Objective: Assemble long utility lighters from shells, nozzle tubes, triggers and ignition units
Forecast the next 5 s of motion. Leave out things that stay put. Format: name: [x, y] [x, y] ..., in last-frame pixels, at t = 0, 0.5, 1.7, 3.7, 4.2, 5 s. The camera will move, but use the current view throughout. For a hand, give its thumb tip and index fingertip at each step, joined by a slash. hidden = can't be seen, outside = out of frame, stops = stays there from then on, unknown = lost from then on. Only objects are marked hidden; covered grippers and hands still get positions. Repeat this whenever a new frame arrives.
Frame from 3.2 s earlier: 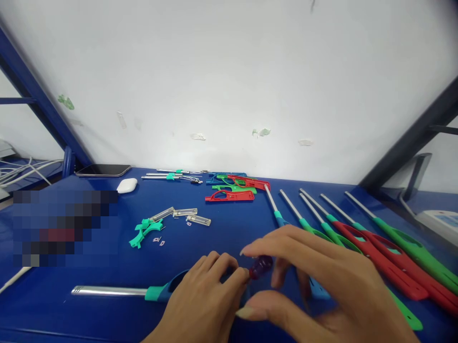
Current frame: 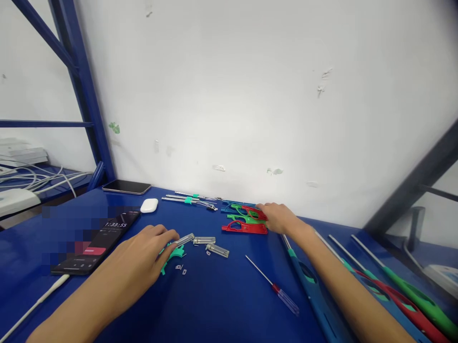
red lighter shell half: [256, 212] [267, 211] [295, 243] [246, 332] outside outside
metal nozzle tube with teal collar and wires: [188, 201] [188, 201] [188, 201] [186, 320] [202, 329] [194, 332]
left hand: [177, 240]/[179, 245] [170, 237]/[175, 243] [177, 223]/[178, 224] [197, 320]/[207, 314] [207, 325]/[223, 320] [189, 340]/[218, 334]
right hand: [258, 220]/[258, 210] [268, 217]/[270, 209] [298, 241]/[295, 246] [258, 337]/[246, 309] [263, 338]/[248, 314] [263, 341]/[248, 324]

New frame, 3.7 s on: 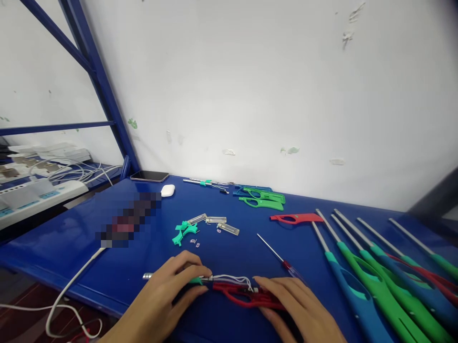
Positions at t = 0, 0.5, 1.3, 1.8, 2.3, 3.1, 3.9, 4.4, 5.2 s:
red lighter shell half: [250, 296] [252, 305] [252, 309] [251, 310] [252, 310] stops
metal nozzle tube with teal collar and wires: [196, 280] [210, 289] [206, 290] [206, 293] [205, 294] [203, 291] [209, 286] [207, 288] [205, 285]
left hand: [206, 281]/[215, 278] [213, 286]/[229, 284] [201, 297]/[226, 295] [193, 295]/[228, 284] [187, 301]/[228, 288] [190, 294]/[226, 284] [190, 291]/[227, 282] [188, 294]/[231, 285] [195, 294]/[230, 290]
right hand: [266, 303]/[254, 279] [269, 304]/[255, 283] [269, 307]/[255, 291] [270, 306]/[256, 290] [271, 305]/[257, 291] [270, 305]/[256, 293] [270, 304]/[255, 292] [271, 303]/[256, 291] [270, 301]/[253, 288]

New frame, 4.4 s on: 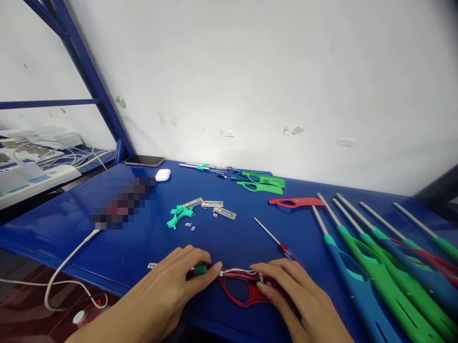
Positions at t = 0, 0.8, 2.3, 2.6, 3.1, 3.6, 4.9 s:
metal nozzle tube with teal collar and wires: [200, 270] [197, 267] [197, 264] [200, 265] [200, 263] [200, 262] [199, 259]
left hand: [181, 275]/[225, 267] [188, 275]/[224, 271] [189, 267]/[224, 264] [190, 270]/[227, 262] [191, 264]/[228, 262] [193, 263]/[228, 264] [197, 268]/[227, 256]
right hand: [265, 283]/[250, 272] [264, 281]/[248, 269] [268, 280]/[250, 271] [267, 277]/[249, 269] [267, 278]/[249, 271] [266, 278]/[248, 269] [273, 278]/[264, 278]

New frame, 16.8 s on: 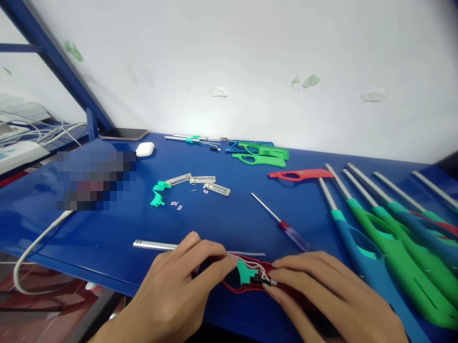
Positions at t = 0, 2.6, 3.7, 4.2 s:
teal plastic trigger: [245, 272] [242, 276] [243, 280] [243, 286]
left hand: [198, 260]/[238, 263] [204, 258]/[227, 278] [202, 260]/[225, 285] [222, 270]/[242, 281]

